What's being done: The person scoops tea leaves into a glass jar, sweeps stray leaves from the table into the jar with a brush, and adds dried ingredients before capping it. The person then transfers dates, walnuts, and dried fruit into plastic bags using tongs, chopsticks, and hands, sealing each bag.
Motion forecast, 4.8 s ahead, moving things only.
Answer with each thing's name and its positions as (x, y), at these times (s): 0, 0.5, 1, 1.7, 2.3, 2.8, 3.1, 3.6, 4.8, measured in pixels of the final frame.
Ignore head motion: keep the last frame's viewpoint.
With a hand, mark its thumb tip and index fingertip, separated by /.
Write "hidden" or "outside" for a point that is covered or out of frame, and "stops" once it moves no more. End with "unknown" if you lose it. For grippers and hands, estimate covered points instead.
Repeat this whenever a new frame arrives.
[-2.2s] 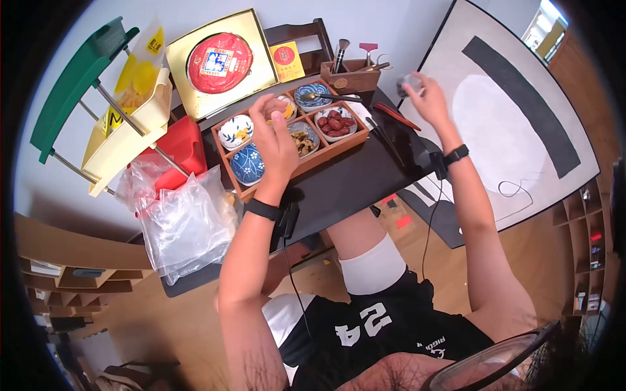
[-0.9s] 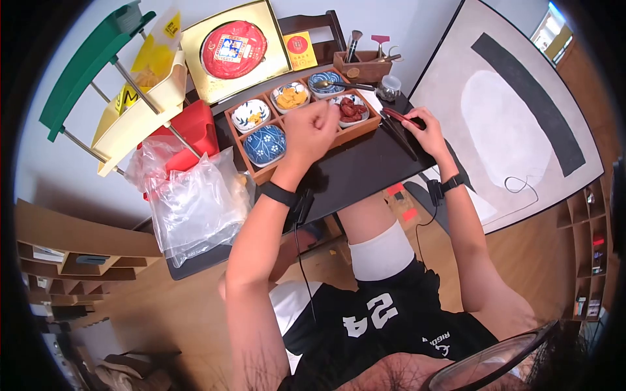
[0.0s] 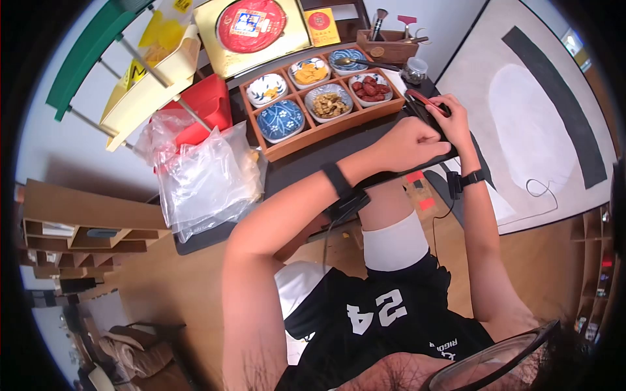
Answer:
reddish-brown wooden tongs: (426, 102) (414, 84) (427, 101) (428, 99) (428, 102) (425, 101) (426, 102) (426, 102) (431, 105)
empty clear zip bag: (207, 182) (207, 182) (207, 182) (207, 182) (207, 182) (207, 182) (207, 182) (207, 182) (404, 73)
left hand: (445, 147)/(412, 144) (451, 130)/(425, 123) (426, 137)/(394, 136) (175, 259)/(164, 273) (105, 160)/(99, 182) (152, 132)/(135, 152) (188, 97)/(173, 116) (165, 182)/(152, 191) (418, 44)/(412, 47)

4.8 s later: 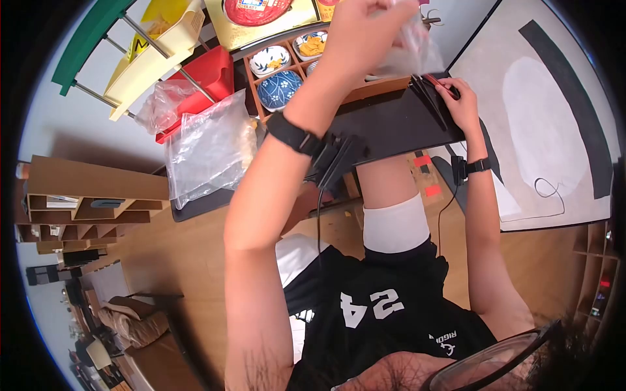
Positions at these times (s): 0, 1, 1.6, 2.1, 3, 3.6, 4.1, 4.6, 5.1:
reddish-brown wooden tongs: (439, 85) (423, 75) (435, 83) (442, 87) (440, 80) (445, 76) (462, 71) (372, 193) (366, 172)
empty clear zip bag: (409, 47) (504, 99) (564, 101) (392, 84) (365, 137) (370, 141) (371, 147) (378, 216) (368, 200)
left hand: (417, 12)/(412, 16) (501, 66)/(506, 76) (549, 64)/(545, 76) (394, 65)/(398, 77) (317, 151)/(317, 132) (320, 154)/(314, 141) (331, 172)/(323, 159) (355, 243)/(348, 212) (338, 202)/(337, 185)
right hand: (439, 87)/(441, 81) (441, 87)/(445, 80) (440, 88)/(442, 83) (441, 88)/(443, 83) (443, 85)/(446, 83) (447, 81)/(450, 80) (457, 77)/(463, 74) (355, 214)/(370, 214) (349, 189)/(350, 198)

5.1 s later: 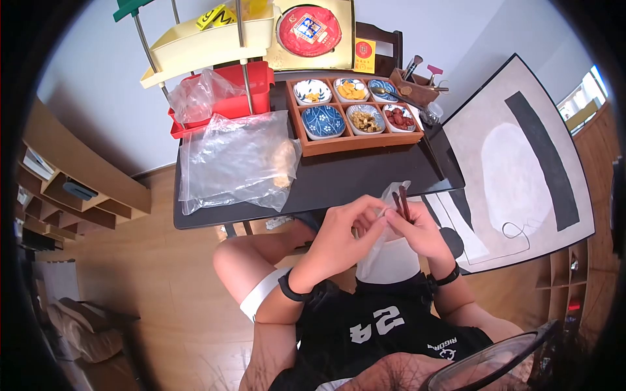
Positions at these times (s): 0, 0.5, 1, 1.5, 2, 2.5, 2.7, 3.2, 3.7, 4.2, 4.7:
reddish-brown wooden tongs: (402, 203) (408, 203) (401, 209) (416, 202) (411, 205) (414, 202) (415, 198) (424, 189) (414, 188) (410, 194) (433, 139)
empty clear zip bag: (383, 233) (379, 215) (376, 203) (378, 216) (358, 212) (374, 217) (381, 217) (388, 211) (386, 230) (382, 232) (376, 211)
left hand: (387, 224)/(385, 210) (387, 218)/(379, 214) (384, 214)/(382, 211) (365, 198)/(363, 200) (322, 186)/(319, 187) (349, 200)/(350, 194) (354, 205)/(360, 194) (368, 229)/(375, 218) (369, 237)/(372, 232) (371, 225)/(374, 217) (367, 200)/(370, 194)
right hand: (387, 217)/(385, 225) (389, 209)/(391, 221) (383, 212)/(386, 220) (391, 208)/(394, 216) (405, 205)/(411, 209) (403, 208)/(406, 205) (403, 203)/(413, 205) (407, 191)/(413, 199) (404, 194)/(411, 200) (397, 197)/(401, 203) (435, 144)/(436, 136)

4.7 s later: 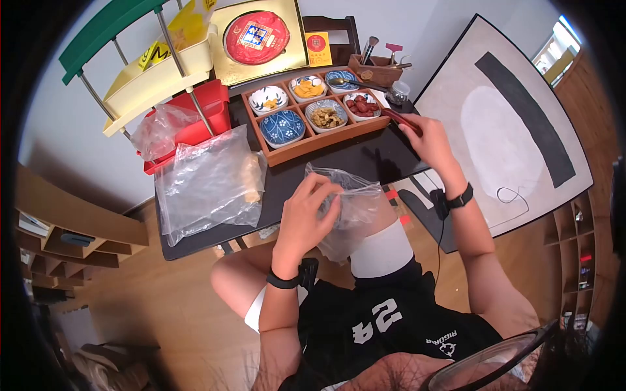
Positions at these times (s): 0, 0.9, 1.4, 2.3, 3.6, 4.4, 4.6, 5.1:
reddish-brown wooden tongs: (400, 120) (383, 105) stops
left hand: (337, 200)/(338, 193) (324, 203)/(326, 196) stops
right hand: (403, 125)/(402, 116) (389, 108)/(391, 105) stops

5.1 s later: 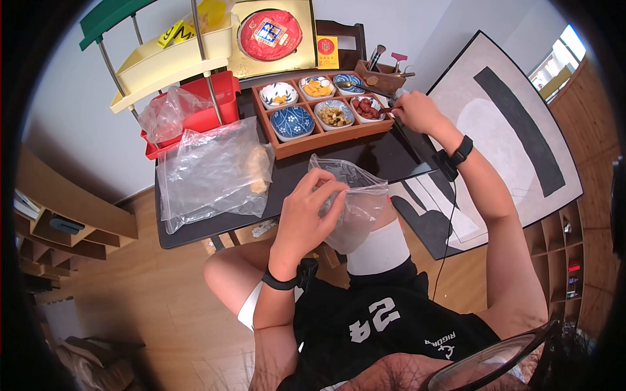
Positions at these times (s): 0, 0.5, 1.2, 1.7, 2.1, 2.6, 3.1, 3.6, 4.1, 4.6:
reddish-brown wooden tongs: (387, 110) (379, 103) (375, 104) (378, 105) (384, 108) (375, 138) (387, 110) (377, 102) stops
right hand: (394, 112)/(399, 112) (383, 107)/(386, 106) (379, 109)/(386, 107) (383, 109)/(388, 109) (391, 113)/(394, 119) (388, 143)/(388, 152) (391, 116)/(390, 115) (384, 107)/(385, 104) stops

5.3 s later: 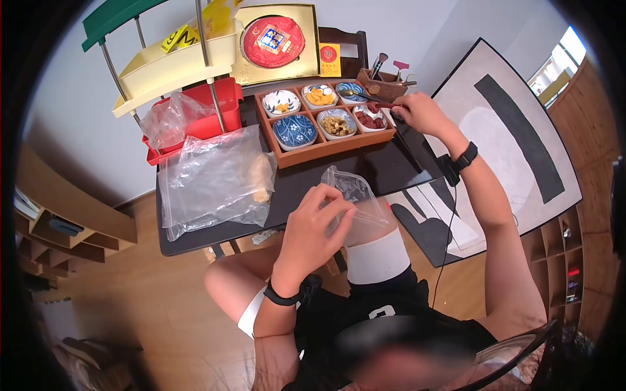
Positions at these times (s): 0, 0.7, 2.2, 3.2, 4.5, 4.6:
reddish-brown wooden tongs: (386, 105) (385, 142) (381, 95) (371, 97) (368, 111) (373, 102)
left hand: (349, 214)/(349, 209) (348, 211)/(349, 206) (322, 184)/(315, 200) stops
right hand: (395, 110)/(395, 109) (392, 147)/(389, 146) (374, 99)/(368, 98) (367, 100)/(363, 100) (372, 98)/(368, 97) (374, 98)/(373, 99)

